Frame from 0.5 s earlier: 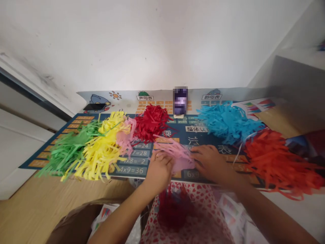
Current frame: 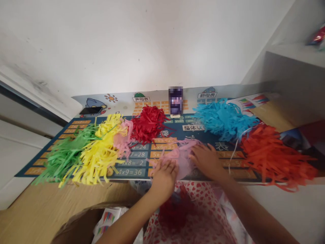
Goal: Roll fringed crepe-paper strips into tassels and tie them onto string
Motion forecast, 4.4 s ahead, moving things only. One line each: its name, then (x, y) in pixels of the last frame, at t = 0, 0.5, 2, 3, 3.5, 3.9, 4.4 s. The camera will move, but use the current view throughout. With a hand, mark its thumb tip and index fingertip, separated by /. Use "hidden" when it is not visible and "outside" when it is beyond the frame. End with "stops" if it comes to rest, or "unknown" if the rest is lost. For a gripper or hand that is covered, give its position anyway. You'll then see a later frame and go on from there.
left hand: (174, 174)/(179, 166) (167, 174)/(175, 164) (183, 164)/(177, 151) (172, 189)/(172, 186) (184, 174)/(187, 169) (177, 171)/(179, 169) (174, 154)/(170, 156)
right hand: (192, 154)/(192, 150) (190, 162)/(185, 161) (200, 164)/(198, 165) (201, 164)/(196, 163) (205, 166)/(201, 161) (193, 167)/(193, 169) (190, 152)/(193, 154)

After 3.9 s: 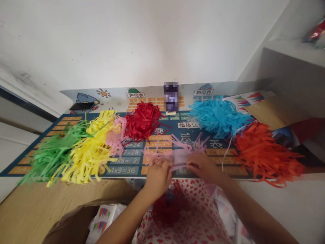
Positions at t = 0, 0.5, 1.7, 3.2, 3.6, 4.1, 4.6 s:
pink fringed crepe-paper strip: (179, 158) (177, 154) (179, 151) (178, 156) stops
left hand: (170, 169)/(173, 167) (168, 152)/(165, 154) (170, 155)/(174, 153) (169, 162)/(170, 162) (169, 162)/(168, 159) (170, 157)/(170, 159) (170, 155)/(166, 160)
right hand: (186, 165)/(187, 167) (185, 149)/(187, 152) (184, 146)/(188, 144) (185, 156)/(186, 158) (185, 155)/(187, 154) (185, 154)/(187, 155) (185, 151)/(189, 154)

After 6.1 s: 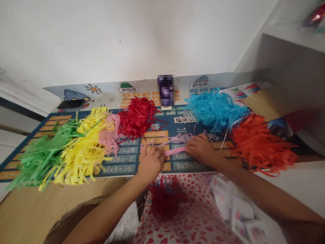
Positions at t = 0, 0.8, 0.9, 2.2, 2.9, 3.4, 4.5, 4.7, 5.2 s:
pink fringed crepe-paper strip: (175, 150) (175, 152) (175, 152) (175, 152) (174, 152) (174, 153) (175, 153) (175, 152) (168, 149)
right hand: (185, 148)/(186, 150) (186, 149)/(188, 149) (186, 149)/(189, 149) (178, 151)/(180, 151) (184, 149)/(185, 151) (185, 149)/(187, 150) (179, 151)/(179, 153) (177, 151)/(178, 152) (171, 147)/(169, 148)

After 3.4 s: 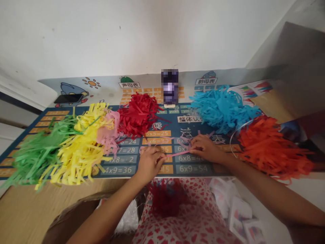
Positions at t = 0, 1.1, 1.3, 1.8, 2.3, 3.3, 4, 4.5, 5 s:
pink fringed crepe-paper strip: (177, 154) (178, 154) (178, 153) (172, 153) (171, 180) (171, 170) (168, 183) (170, 183) (166, 183)
left hand: (165, 157)/(165, 159) (176, 159)/(176, 158) (176, 155)/(175, 157) (170, 154)/(173, 151) (172, 166)/(177, 161) (172, 165)/(174, 168) (166, 158)/(167, 165) (170, 159)/(172, 164) (168, 157)/(172, 162)
right hand: (189, 151)/(191, 152) (183, 153)/(183, 155) (181, 153)/(181, 154) (176, 151)/(174, 151) (176, 161)/(171, 158) (180, 163)/(177, 167) (191, 116)/(191, 115) (192, 114)/(192, 116) (184, 132)/(184, 131)

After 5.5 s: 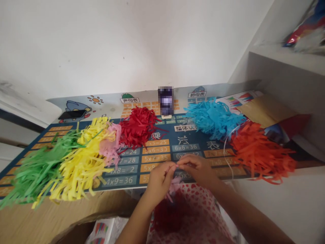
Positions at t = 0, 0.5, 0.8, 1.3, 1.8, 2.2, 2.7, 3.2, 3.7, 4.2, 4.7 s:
pink fringed crepe-paper strip: (174, 185) (176, 178) (177, 178) (176, 179) (177, 177) (172, 178) (173, 188) (172, 188) (180, 184) (184, 185) (180, 187)
left hand: (175, 167)/(178, 173) (176, 169)/(179, 173) (178, 170)/(180, 177) (176, 170)/(178, 175) (176, 170)/(178, 177) (179, 172)/(180, 172) (175, 169)/(174, 172) (175, 168)/(174, 171) (179, 169)/(181, 172) (184, 175)/(188, 175) (184, 175)/(185, 178)
right hand: (179, 165)/(177, 167) (180, 167)/(180, 168) (181, 169)/(181, 170) (181, 169)/(181, 170) (181, 169)/(181, 169) (181, 168)/(179, 172) (179, 170)/(175, 170) (179, 168)/(174, 169) (180, 166)/(177, 167) (231, 134)/(229, 136) (234, 135)/(231, 137)

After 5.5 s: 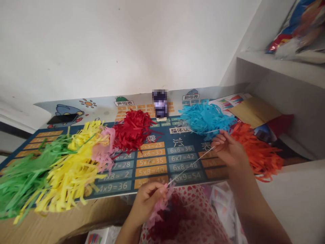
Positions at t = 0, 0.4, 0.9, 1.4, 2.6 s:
pink fringed crepe-paper strip: (159, 205) (159, 202) (165, 201) (166, 198) (178, 213)
white string: (199, 159) (211, 162) (175, 166) (174, 175) hidden
left hand: (165, 186)/(165, 198) (164, 193)/(165, 202) (167, 173)/(164, 173) (165, 170)/(164, 171) (181, 212)/(185, 214)
right hand: (223, 130)/(224, 132) (247, 127)/(246, 132) (181, 168)/(175, 171) (182, 176)/(175, 180) unknown

